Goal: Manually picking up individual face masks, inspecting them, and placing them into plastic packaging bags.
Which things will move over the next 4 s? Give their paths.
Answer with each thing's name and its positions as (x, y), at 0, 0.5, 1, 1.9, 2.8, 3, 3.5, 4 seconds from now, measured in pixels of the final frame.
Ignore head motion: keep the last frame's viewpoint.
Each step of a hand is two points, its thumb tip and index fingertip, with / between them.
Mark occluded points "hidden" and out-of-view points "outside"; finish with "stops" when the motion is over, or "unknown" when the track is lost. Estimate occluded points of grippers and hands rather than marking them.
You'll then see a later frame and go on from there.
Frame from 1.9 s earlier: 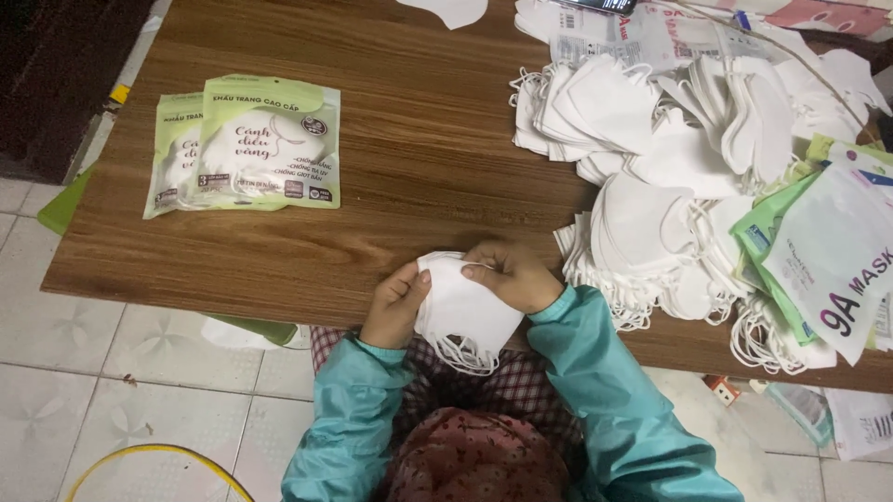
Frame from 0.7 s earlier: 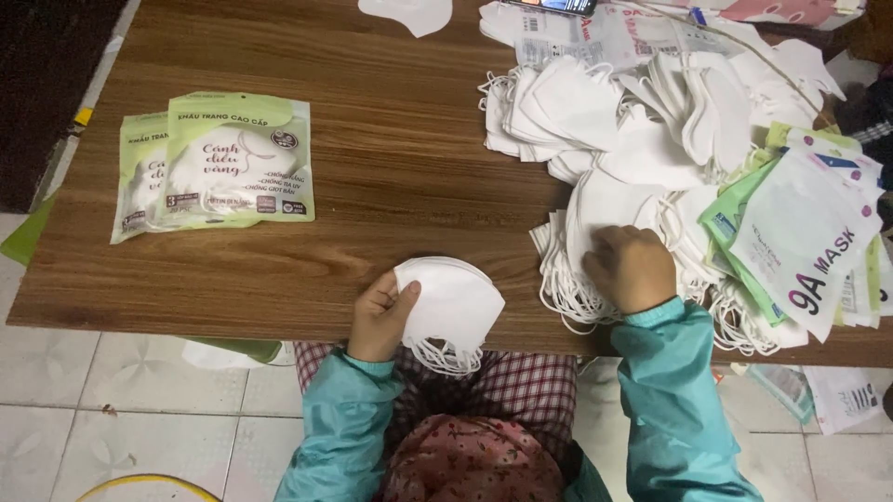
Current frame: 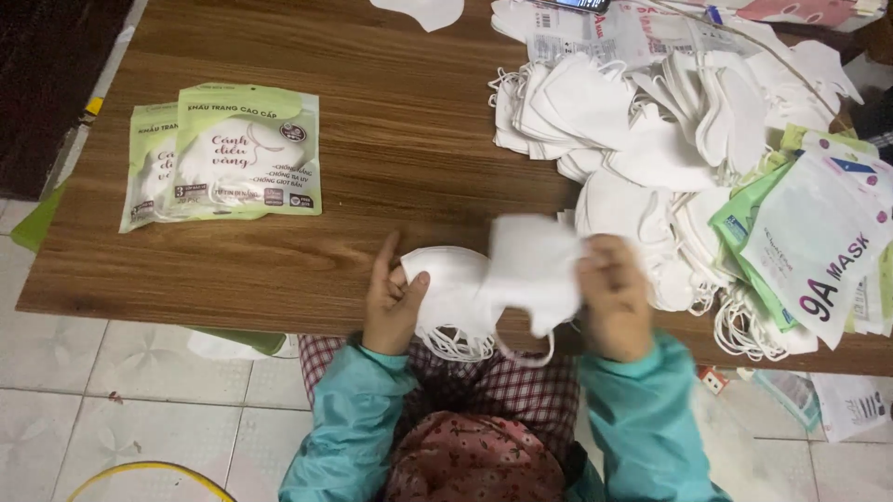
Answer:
stack of white face masks: (451, 294) (456, 300) (472, 286) (478, 281) stops
white face mask: (534, 272) (459, 294) hidden hidden hidden hidden hidden hidden
white face mask: hidden hidden (622, 220) (643, 210) (480, 282) (478, 283) hidden hidden
left hand: (421, 272)/(393, 236) (409, 273)/(423, 273) (434, 260)/(439, 261) (438, 257)/(447, 256) (442, 257)/(455, 261) stops
right hand: (579, 262)/(583, 253) (495, 277)/(488, 269) (598, 269)/(613, 243) (664, 227)/(669, 219) (519, 266)/(511, 267) (510, 272)/(511, 263) (593, 272)/(606, 248) (601, 279)/(613, 251)

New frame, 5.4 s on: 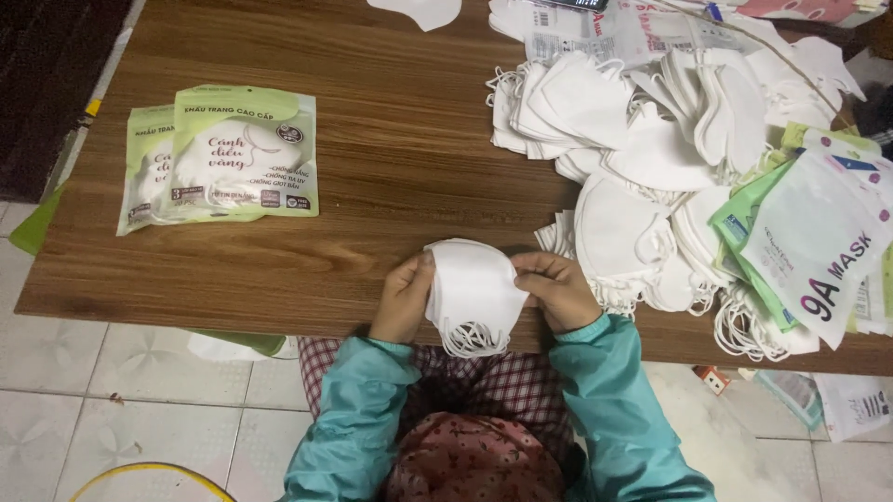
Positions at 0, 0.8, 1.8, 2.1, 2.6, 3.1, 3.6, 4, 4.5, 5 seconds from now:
white face mask: hidden (616, 227) (624, 236) (485, 290) (478, 284) (476, 283) hidden hidden hidden hidden
white face mask: hidden hidden hidden hidden hidden hidden (620, 224) (624, 233) (496, 278) (481, 286)
left hand: (422, 256)/(445, 261) (434, 259)/(445, 261) (434, 261)/(445, 264) (434, 259)/(446, 265) (432, 260)/(444, 263) (433, 263)/(446, 265) (440, 269)/(447, 265) (439, 268)/(446, 263) (439, 266)/(445, 261) (427, 259)/(443, 259)
right hand: (515, 282)/(513, 262) (517, 282)/(528, 255) (660, 268)/(663, 253) (530, 272)/(525, 262) (529, 278)/(525, 267) (522, 276)/(519, 264) (556, 282)/(574, 261) (607, 276)/(605, 258) (553, 270)/(547, 266) (538, 277)/(529, 273)

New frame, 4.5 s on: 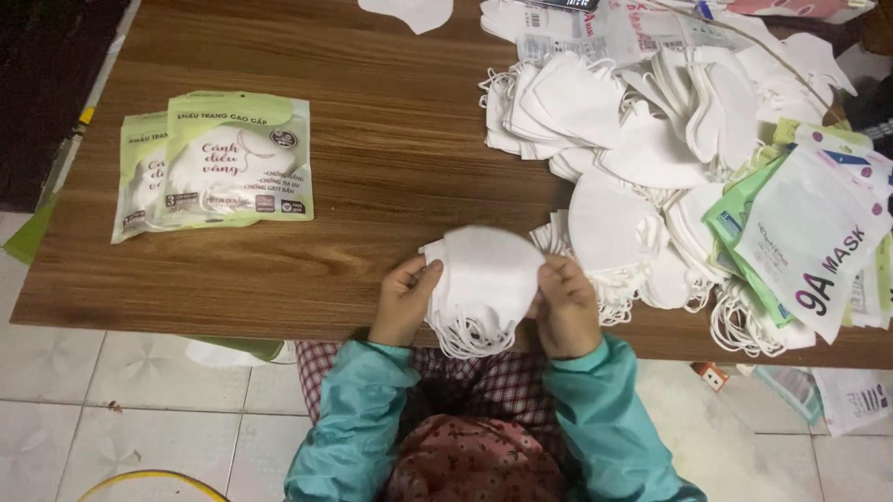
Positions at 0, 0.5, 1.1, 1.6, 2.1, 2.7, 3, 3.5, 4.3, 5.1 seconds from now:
stack of white face masks: (470, 293) (473, 291) (473, 289) (473, 289) (473, 290) (466, 292) (470, 292) (480, 280) (508, 202) (486, 197)
stack of white face masks: hidden hidden hidden hidden hidden hidden hidden hidden (637, 225) (460, 309)
white face mask: hidden hidden (610, 216) (610, 216) (613, 219) (489, 290) (473, 285) hidden hidden hidden
left hand: (435, 266)/(441, 261) (423, 259)/(439, 259) (439, 267)/(444, 260) (438, 268)/(442, 261) (438, 268)/(443, 263) (436, 266)/(442, 260) (428, 262)/(443, 261) (449, 257)/(451, 253) (483, 179)/(473, 176) (418, 286)/(430, 272)
right hand: (549, 266)/(542, 263) (533, 274)/(525, 270) (564, 269)/(581, 249) (570, 262)/(587, 243) (597, 249)/(598, 241) (543, 266)/(533, 261) (524, 268)/(513, 266) (571, 263)/(588, 239) (640, 254)/(633, 236) (514, 291)/(502, 286)

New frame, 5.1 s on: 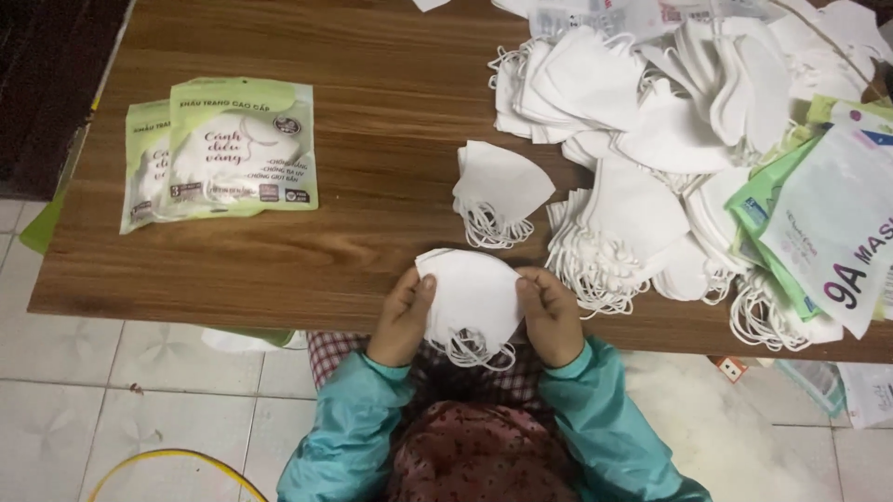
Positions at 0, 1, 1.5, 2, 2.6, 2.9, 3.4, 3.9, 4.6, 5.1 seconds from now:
white face mask: hidden hidden hidden (604, 242) (606, 252) (572, 294) (480, 299) hidden hidden hidden
white face mask: hidden hidden hidden hidden hidden hidden hidden (596, 250) (607, 251) (509, 292)
left hand: (426, 277)/(438, 262) (447, 294)/(457, 277) (447, 293)/(458, 276) (446, 292)/(456, 274) (450, 289)/(458, 274) (448, 282)/(458, 272) stops
right hand: (524, 283)/(512, 277) (571, 221)/(606, 197) (593, 272)/(596, 244) (600, 249)/(632, 212) (627, 242)/(643, 223) (606, 269)/(612, 250) (494, 278)/(501, 263) (591, 269)/(632, 229) (644, 236)/(652, 233) (544, 262)/(542, 256)

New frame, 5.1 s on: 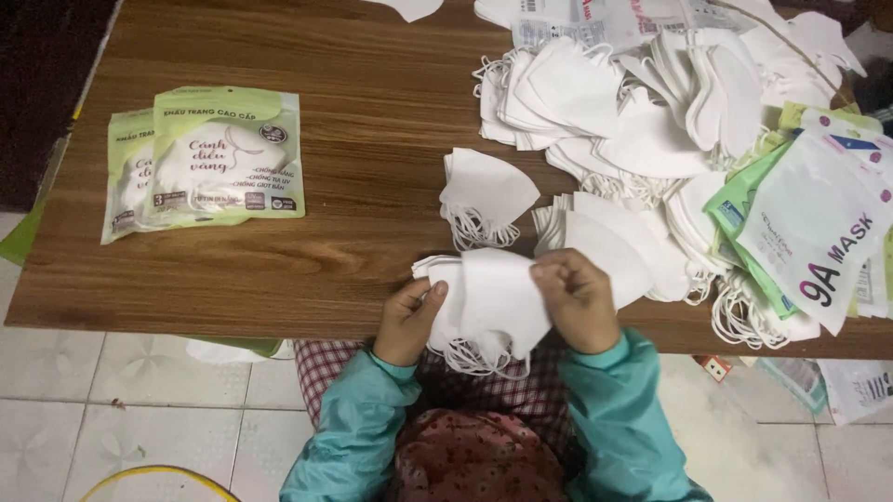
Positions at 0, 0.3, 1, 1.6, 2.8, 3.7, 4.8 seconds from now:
white face mask: (502, 297) (477, 302) hidden hidden hidden hidden hidden
white face mask: hidden (606, 258) (593, 252) (584, 279) (479, 301) hidden hidden
white face mask: hidden hidden hidden hidden (600, 234) (612, 236) (481, 304)
right hand: (536, 267)/(534, 261) (508, 278)/(509, 271) (586, 259)/(619, 225) (603, 263)/(616, 249) (586, 237)/(616, 186) (631, 213)/(633, 204) (558, 227)/(561, 217)

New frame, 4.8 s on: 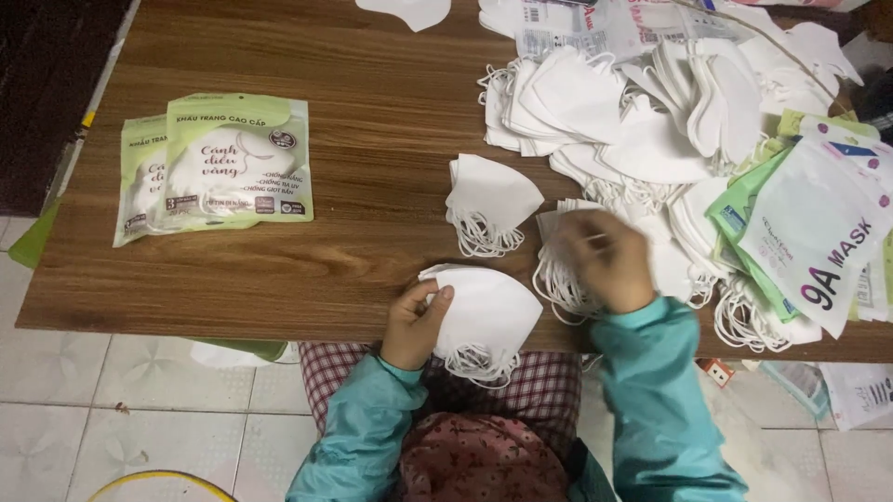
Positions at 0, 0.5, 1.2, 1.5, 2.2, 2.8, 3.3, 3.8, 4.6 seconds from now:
white face mask: hidden (597, 240) (594, 245) (587, 270) (487, 292) (481, 306) hidden hidden hidden
white face mask: hidden hidden hidden hidden hidden hidden hidden (598, 247) (492, 303)
right hand: (562, 232)/(565, 222) (581, 247)/(602, 213) (594, 239)/(600, 227) (597, 250)/(603, 241) (496, 293)/(511, 267) (506, 291)/(504, 281) (573, 253)/(578, 243) (588, 267)/(637, 229) (524, 286)/(527, 273)

